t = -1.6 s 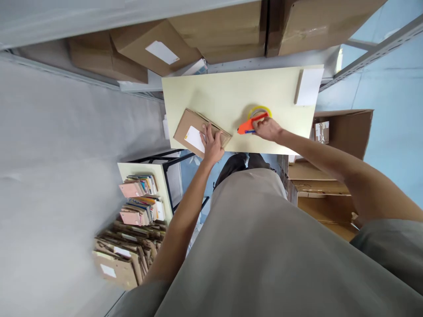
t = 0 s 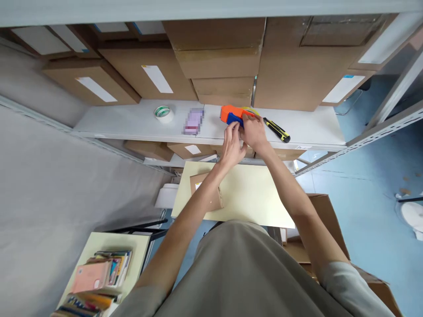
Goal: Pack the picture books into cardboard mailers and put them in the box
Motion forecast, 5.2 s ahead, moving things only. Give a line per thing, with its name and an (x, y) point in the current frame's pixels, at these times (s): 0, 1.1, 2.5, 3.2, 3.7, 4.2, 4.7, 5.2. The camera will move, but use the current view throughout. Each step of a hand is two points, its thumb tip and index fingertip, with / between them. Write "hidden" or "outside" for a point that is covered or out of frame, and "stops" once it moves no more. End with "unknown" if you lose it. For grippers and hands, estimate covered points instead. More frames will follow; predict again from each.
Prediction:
brown cardboard mailer: (206, 191) (208, 191) (233, 181) (240, 180) stops
white shipping label: (285, 177) (285, 177) (285, 177) (285, 177) (285, 177) (284, 176) (284, 166) (284, 164)
left hand: (244, 143)/(241, 124) (217, 169)/(212, 168) (219, 191)/(216, 189) (223, 183)/(221, 178) (257, 182)/(256, 177) (262, 186)/(265, 181) (272, 182)/(279, 180) (277, 179)/(281, 176)
right hand: (239, 127)/(240, 119) (235, 199)/(223, 203) (246, 188)/(249, 180) (278, 189)/(277, 179) (285, 186)/(281, 181) (287, 181)/(284, 182) (289, 158)/(287, 160) (288, 156)/(286, 158)

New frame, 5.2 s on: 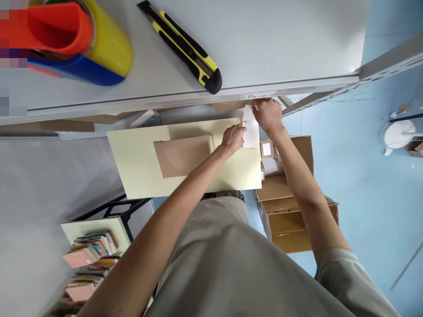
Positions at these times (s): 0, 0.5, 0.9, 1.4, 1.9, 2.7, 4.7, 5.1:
white shipping label: (249, 116) (248, 115) (249, 114) (248, 113) (272, 106) (177, 177) (84, 213) (108, 198)
left hand: (241, 141)/(247, 133) (242, 144)/(246, 131) (246, 142)/(248, 130) (249, 147)/(249, 130) (249, 146)/(250, 130) (161, 208)/(167, 205) (82, 179)/(88, 177) (75, 221)/(100, 207)
right hand: (253, 103)/(252, 106) (251, 102)/(251, 105) (251, 102)/(251, 105) (252, 102)/(252, 106) (282, 103)/(278, 104) (186, 168)/(196, 161) (81, 229)/(90, 226) (106, 217)/(111, 212)

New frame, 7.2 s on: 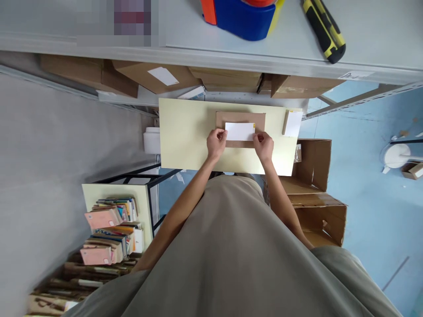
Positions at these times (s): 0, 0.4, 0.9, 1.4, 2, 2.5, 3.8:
left hand: (225, 131)/(225, 134) (225, 130)/(225, 134) (226, 129)/(225, 134) (226, 130)/(226, 134) (226, 130)/(226, 134) (223, 135)/(222, 132) (222, 152)/(220, 141)
right hand: (254, 133)/(254, 138) (254, 134)/(253, 136) (252, 133)/(253, 135) (234, 144)/(245, 128) (228, 141)/(234, 127) (226, 136)/(225, 123) (257, 151)/(267, 140)

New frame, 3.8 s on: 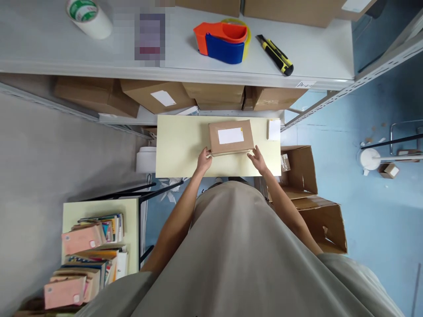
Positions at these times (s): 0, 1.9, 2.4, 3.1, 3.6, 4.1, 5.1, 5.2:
brown cardboard mailer: (231, 137) (290, 176) (284, 182) (276, 177) (276, 177) (276, 177) hidden hidden
left hand: (215, 155)/(213, 145) (295, 175)/(296, 168) (288, 177)/(287, 170) (273, 176)/(271, 174) (275, 177)/(274, 174) (288, 188)/(290, 187) (79, 272)/(91, 261) (68, 287)/(77, 277)

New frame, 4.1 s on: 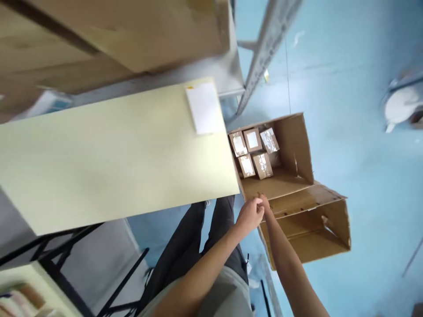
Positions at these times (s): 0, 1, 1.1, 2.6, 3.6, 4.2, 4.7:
left hand: (260, 207)/(264, 203) outside outside outside unknown
right hand: (252, 189)/(255, 185) outside outside outside unknown

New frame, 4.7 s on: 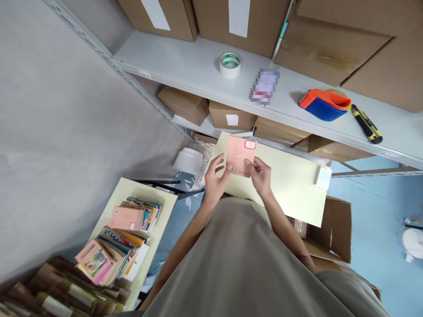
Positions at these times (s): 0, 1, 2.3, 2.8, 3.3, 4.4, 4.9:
pink picture book: (241, 156) (238, 158) (239, 159) (238, 168) (238, 163) (230, 158) (232, 165)
left hand: (234, 166)/(231, 158) (232, 164)/(228, 158) (229, 163)/(229, 163) (224, 166)/(227, 168) (226, 166)/(227, 162) (231, 168)/(228, 163) (223, 167)/(225, 170)
right hand: (245, 160)/(241, 161) (246, 161)/(242, 169) (247, 161)/(244, 160) (247, 169)/(248, 171) (249, 163)/(247, 160) (234, 166)/(232, 163) (242, 165)/(237, 170)

